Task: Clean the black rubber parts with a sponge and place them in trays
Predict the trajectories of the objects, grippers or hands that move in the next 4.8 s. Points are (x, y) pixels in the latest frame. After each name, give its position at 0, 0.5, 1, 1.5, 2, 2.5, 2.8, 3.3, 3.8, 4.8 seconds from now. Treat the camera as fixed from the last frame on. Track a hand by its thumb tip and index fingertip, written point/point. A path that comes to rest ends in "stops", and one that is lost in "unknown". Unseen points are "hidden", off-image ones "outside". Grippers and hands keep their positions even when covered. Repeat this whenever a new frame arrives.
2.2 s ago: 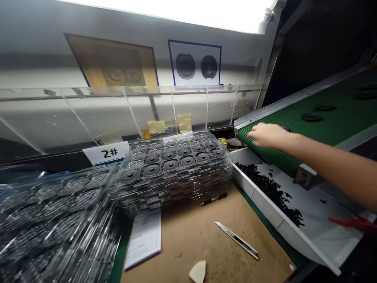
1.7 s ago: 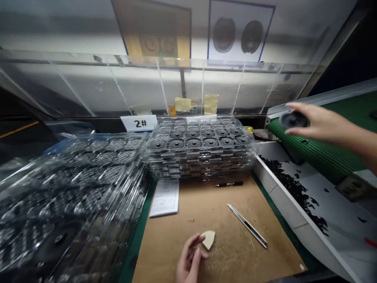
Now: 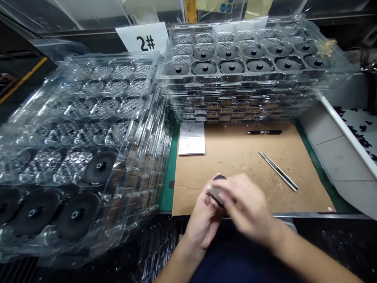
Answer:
black rubber disc: (219, 191) (239, 197) (246, 198) (254, 198) (237, 193) (237, 204) (237, 206) hidden hidden (235, 196)
cream wedge sponge: (214, 193) (252, 196) (252, 198) (251, 199) (250, 201) (249, 196) (256, 178) (231, 193) (230, 192) (236, 182)
left hand: (216, 197)/(214, 177) (240, 210)/(232, 181) unknown
right hand: (233, 196)/(222, 183) (255, 208)/(243, 197) (266, 201)/(249, 192) (256, 200)/(247, 196) (250, 204)/(236, 197) (264, 203)/(245, 198) (258, 182)/(250, 174) (255, 201)/(241, 191) (249, 196)/(234, 189) (255, 188)/(245, 176)

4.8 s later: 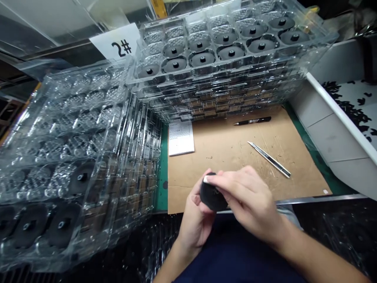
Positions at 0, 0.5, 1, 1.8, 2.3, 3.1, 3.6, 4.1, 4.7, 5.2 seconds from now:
cream wedge sponge: (208, 180) (235, 175) (197, 194) (208, 188) (225, 189) (235, 164) (236, 168) (236, 173) (237, 178) (234, 185)
left hand: (204, 202)/(204, 173) (203, 202)/(206, 173) (205, 195)/(218, 189) (206, 191)/(211, 171) (218, 202)/(209, 169) (195, 199)/(216, 173) (199, 192)/(214, 171) (203, 195)/(216, 172) (205, 200)/(217, 175) (207, 196)/(211, 173)
right hand: (231, 183)/(218, 173) (239, 177)/(232, 170) (216, 191)/(202, 191) (225, 196)/(211, 185) (234, 199)/(221, 189) (238, 162)/(232, 159) (228, 189)/(234, 196) (231, 188)/(223, 182) (241, 180)/(234, 172) (237, 194)/(222, 182)

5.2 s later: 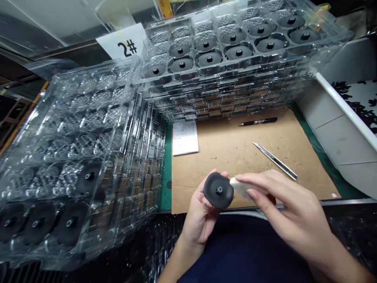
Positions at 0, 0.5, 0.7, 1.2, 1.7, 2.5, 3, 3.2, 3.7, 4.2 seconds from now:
black rubber disc: (219, 190) (218, 191) (222, 194) (216, 195) (218, 192) (221, 193) (230, 193) (232, 197) (233, 213) (235, 217)
cream wedge sponge: (242, 187) (247, 194) (223, 188) (227, 200) (201, 199) (230, 169) (235, 170) stops
left hand: (213, 198)/(216, 175) (214, 201)/(213, 172) (216, 200)/(216, 173) (220, 205)/(214, 175) (223, 201)/(224, 189) (202, 186)/(225, 175) (240, 211)/(209, 172) (242, 213)/(209, 169) (242, 229)/(215, 174) (250, 239)/(221, 174)
right hand: (244, 197)/(229, 184) (252, 193)/(243, 184) (237, 202)/(227, 184) (234, 203)/(220, 193) (216, 201)/(203, 192) (230, 171)/(226, 165) (248, 175)/(244, 166) (249, 193)/(242, 180) (247, 219)/(231, 197) (251, 227)/(245, 215)

